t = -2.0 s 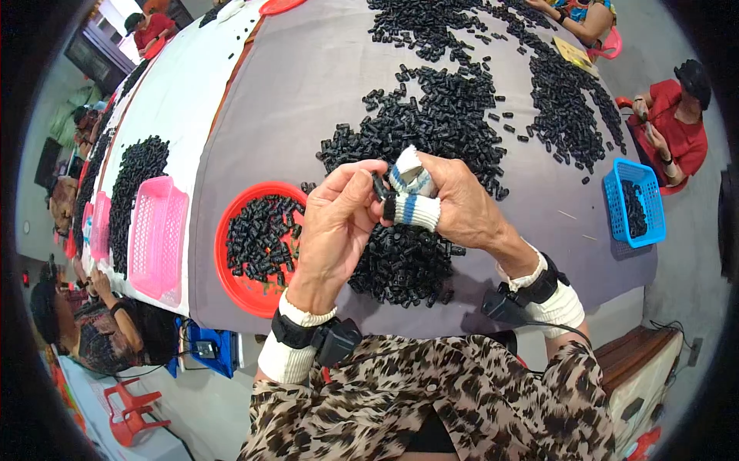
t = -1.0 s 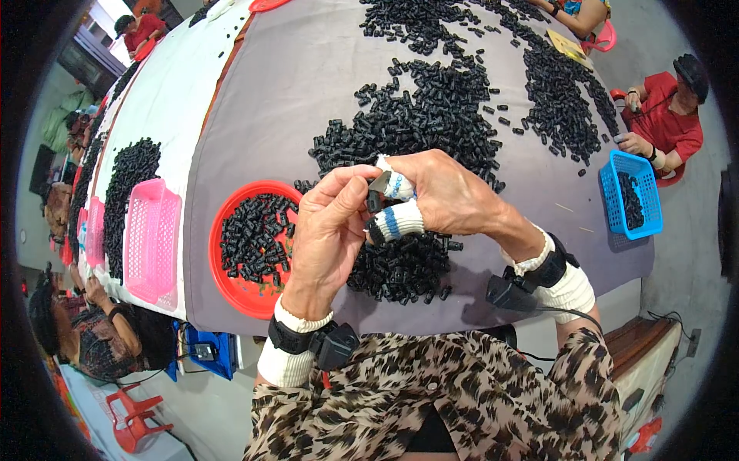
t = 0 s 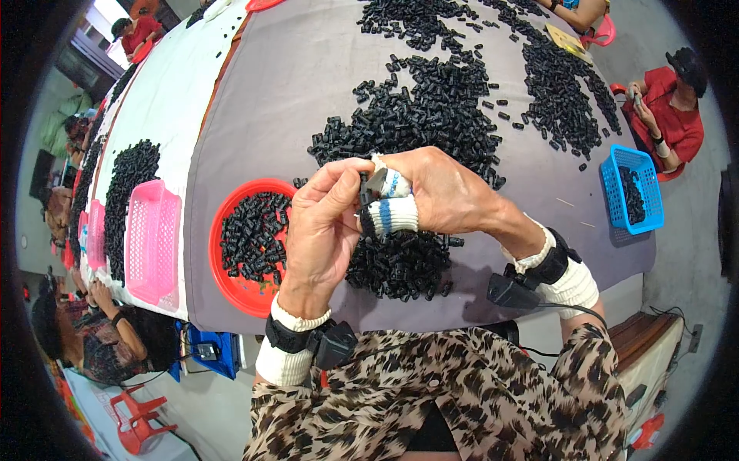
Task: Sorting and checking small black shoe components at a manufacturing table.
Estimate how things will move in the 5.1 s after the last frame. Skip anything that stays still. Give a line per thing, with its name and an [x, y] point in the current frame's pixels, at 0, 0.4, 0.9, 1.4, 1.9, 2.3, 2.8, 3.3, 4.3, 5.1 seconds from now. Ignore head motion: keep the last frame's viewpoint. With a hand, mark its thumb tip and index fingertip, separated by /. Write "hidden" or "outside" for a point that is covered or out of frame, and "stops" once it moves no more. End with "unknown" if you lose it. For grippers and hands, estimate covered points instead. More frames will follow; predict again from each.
small black plastic shoe component: [365, 194] [366, 199] [367, 201] [364, 185] [371, 190] [364, 195] [364, 197] [367, 196] [368, 205] [358, 207]
left hand: [349, 172]/[366, 162] [343, 179]/[363, 168] [350, 179]/[367, 168] [347, 183]/[361, 166] [357, 185]/[365, 166] [346, 184]/[360, 164] [340, 183]/[361, 164] [344, 180]/[365, 166] [349, 185]/[362, 175] [339, 187]/[351, 174]
right hand: [368, 223]/[375, 193] [370, 230]/[376, 195] [368, 224]/[377, 191] [365, 218]/[383, 187] [365, 217]/[388, 189] [367, 217]/[383, 191] [368, 226]/[380, 192] [374, 221]/[396, 192] [371, 224]/[386, 194] [363, 225]/[380, 200]

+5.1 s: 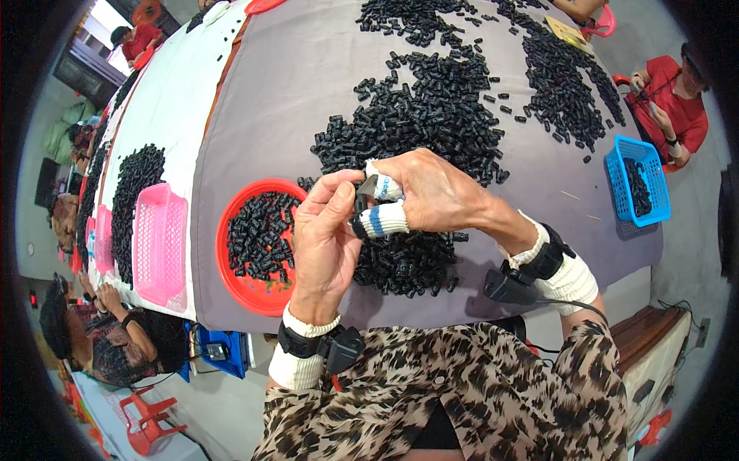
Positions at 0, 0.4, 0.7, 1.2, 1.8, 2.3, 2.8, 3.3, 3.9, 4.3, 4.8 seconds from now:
small black plastic shoe component: [360, 204] [328, 199] hidden hidden hidden hidden hidden hidden hidden hidden hidden
small black plastic shoe component: hidden hidden hidden hidden [340, 192] [325, 190] [342, 194] [351, 198] [356, 194] [355, 186] [361, 186]
small metal trimming blade: [368, 186] [373, 181] [421, 145] [424, 167] [368, 166] [350, 175] [351, 174] [358, 179] [370, 172] [388, 167] [399, 173]
left hand: [341, 184]/[353, 171] [310, 189]/[320, 179] [333, 202]/[333, 192] [384, 192]/[370, 189] [324, 194]/[326, 164] [301, 189]/[314, 155] [320, 186]/[335, 159] [329, 184]/[344, 161] [330, 184]/[342, 168] [331, 172]/[350, 154] [337, 180]/[350, 158]
right hand: [366, 221]/[382, 196] [375, 208]/[388, 190] [420, 163]/[436, 160] [428, 182]/[433, 179] [355, 200]/[367, 181] [337, 210]/[348, 182] [345, 221]/[371, 186] [354, 223]/[355, 187] [358, 222]/[379, 183] [370, 196]/[383, 174] [371, 199]/[382, 176]

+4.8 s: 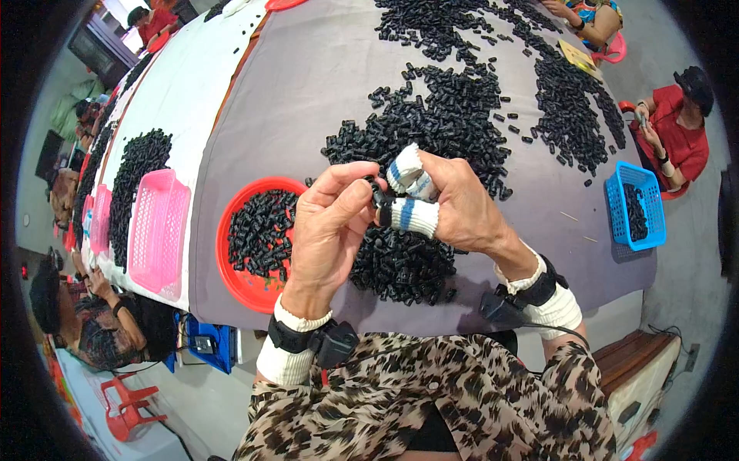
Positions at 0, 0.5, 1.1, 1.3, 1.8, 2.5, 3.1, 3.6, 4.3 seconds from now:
small black plastic shoe component: [376, 191] [379, 183] [389, 186] [387, 187] [380, 190] [379, 207] [380, 212] stops
small metal trimming blade: [413, 182] [418, 169] [426, 168] [424, 170] [408, 180] [386, 188] [383, 199] [385, 192] [386, 199]
left hand: [354, 184]/[368, 163] [372, 191]/[374, 158] [370, 183]/[380, 161] [371, 184]/[381, 163] [359, 182]/[375, 164] [362, 190]/[376, 173] [365, 192]/[377, 177] [360, 195]/[376, 183] [368, 198]/[379, 185]
right hand: [385, 205]/[396, 184] [388, 199]/[392, 182] [403, 195]/[396, 188] [401, 200]/[395, 194] [388, 215]/[394, 194] [376, 234]/[400, 201] [374, 238]/[398, 207] [381, 242]/[393, 204] [382, 235]/[392, 209]

